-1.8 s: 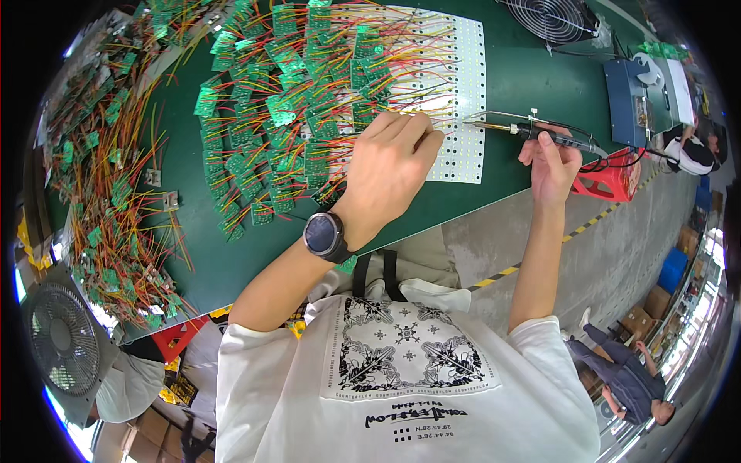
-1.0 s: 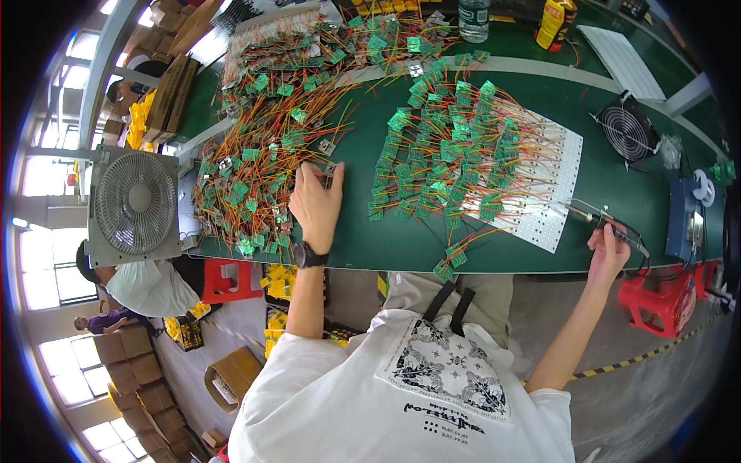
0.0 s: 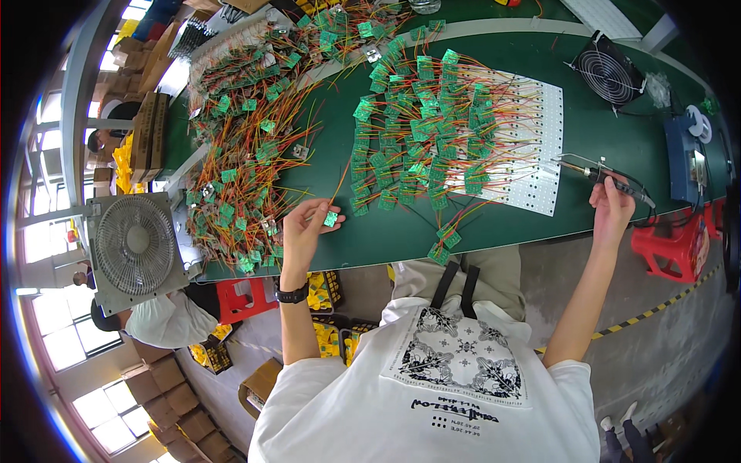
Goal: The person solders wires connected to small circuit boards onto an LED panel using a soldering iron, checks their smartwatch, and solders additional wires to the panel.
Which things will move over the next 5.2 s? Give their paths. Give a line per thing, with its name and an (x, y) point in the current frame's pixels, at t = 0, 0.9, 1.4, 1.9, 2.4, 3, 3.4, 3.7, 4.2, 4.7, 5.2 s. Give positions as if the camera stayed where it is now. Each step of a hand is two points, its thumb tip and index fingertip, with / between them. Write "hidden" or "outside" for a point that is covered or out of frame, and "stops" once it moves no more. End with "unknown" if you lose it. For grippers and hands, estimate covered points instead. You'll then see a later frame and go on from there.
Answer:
small green circuit board with wires: (331, 219) (433, 213) hidden hidden hidden hidden hidden hidden hidden hidden hidden
left hand: (324, 203)/(331, 200) (456, 200)/(462, 188) (534, 193)/(537, 190) (519, 187)/(522, 182) (518, 184)/(521, 180) (517, 183)/(519, 179) (519, 192)/(525, 183) (514, 191)/(520, 188) (516, 186)/(519, 184) stops

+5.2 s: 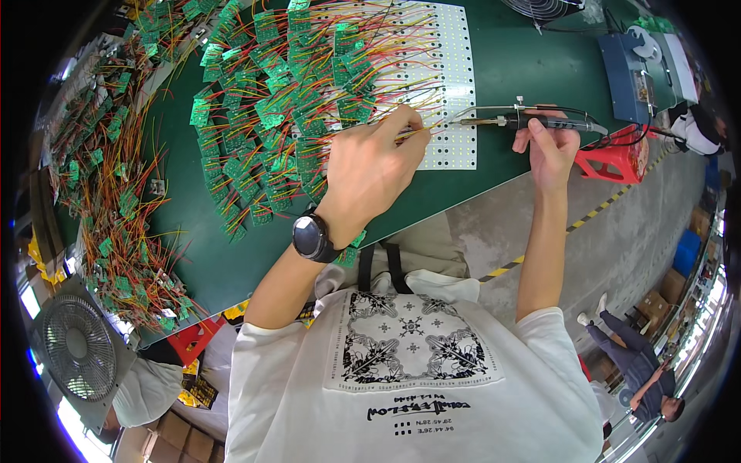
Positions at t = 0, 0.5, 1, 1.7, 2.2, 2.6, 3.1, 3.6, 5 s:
soldering iron: (542, 122) (540, 112) (539, 106) (537, 106) (537, 106) (537, 105) (539, 109) (545, 110) (543, 122)
small green circuit board with wires: hidden hidden hidden (138, 235) (126, 198) (156, 185) (192, 172) (223, 246) (358, 236)
left hand: (418, 142)/(421, 139) (341, 163)/(342, 146) (157, 245)/(148, 244) (138, 211)/(134, 213) (131, 167)/(123, 165) (189, 169)/(187, 185) (187, 172)/(183, 165) (208, 235)/(212, 221) (408, 152)/(418, 139)
right hand: (531, 121)/(527, 106) (531, 110)/(528, 98) (533, 104)/(528, 91) (531, 104)/(526, 92) (530, 102)/(526, 91) (531, 103)/(527, 92) (530, 104)/(526, 93) (536, 106)/(531, 93) (526, 122)/(523, 107)

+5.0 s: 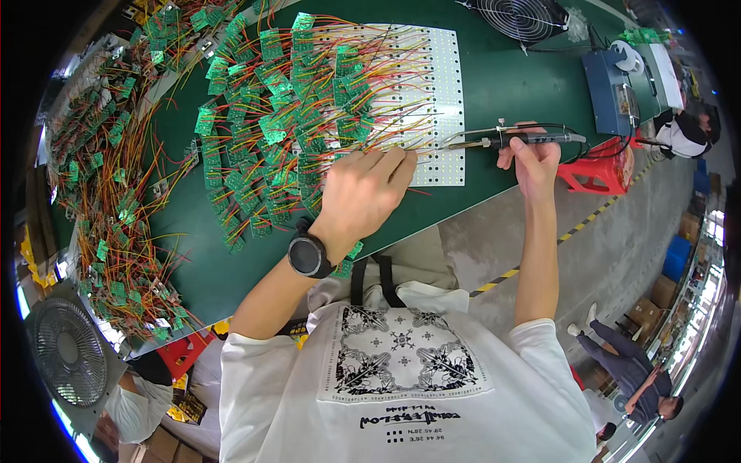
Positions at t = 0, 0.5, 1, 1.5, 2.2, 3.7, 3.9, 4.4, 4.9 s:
small green circuit board with wires: (354, 249) (357, 249) (358, 249) (356, 249) (353, 246) (355, 249) (355, 249) (352, 239) (347, 172)
left hand: (401, 169)/(411, 157) (405, 171)/(412, 158) (404, 172)/(412, 157) (411, 173)/(418, 159) (422, 180)/(428, 168) (414, 176)/(418, 167) (414, 177)/(417, 168) (410, 175)/(419, 158) (245, 198)/(237, 187)
right hand: (512, 139)/(509, 125) (512, 141)/(509, 126) (509, 141)/(507, 127) (517, 136)/(513, 121) (520, 130)/(514, 121) (511, 154)/(509, 137) (516, 154)/(513, 137) (520, 126)/(516, 115) (518, 127)/(514, 116)

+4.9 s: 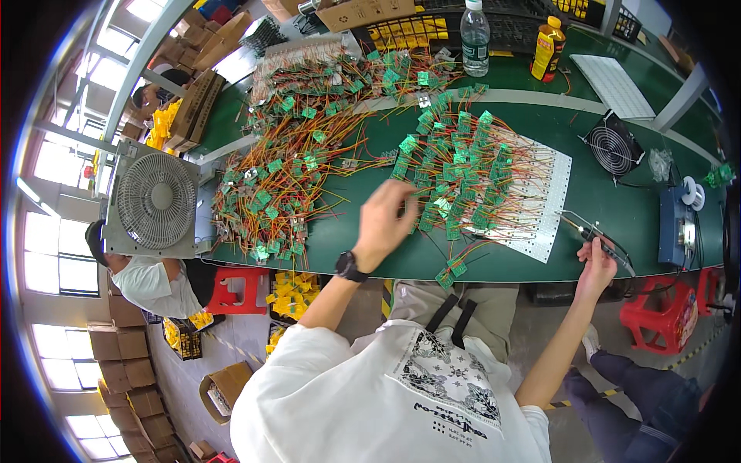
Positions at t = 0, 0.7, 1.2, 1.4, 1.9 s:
soldering iron: (599, 242) (594, 241) (596, 229) (599, 206) (599, 202)
left hand: (413, 201)/(414, 191) (384, 149)/(375, 152) (394, 138)/(380, 150) (391, 142)/(381, 151) (397, 139)/(380, 152)
right hand: (597, 240)/(597, 232) (585, 235)/(586, 230) (593, 223)/(589, 221) (596, 202)/(591, 200) (595, 196)/(591, 194)

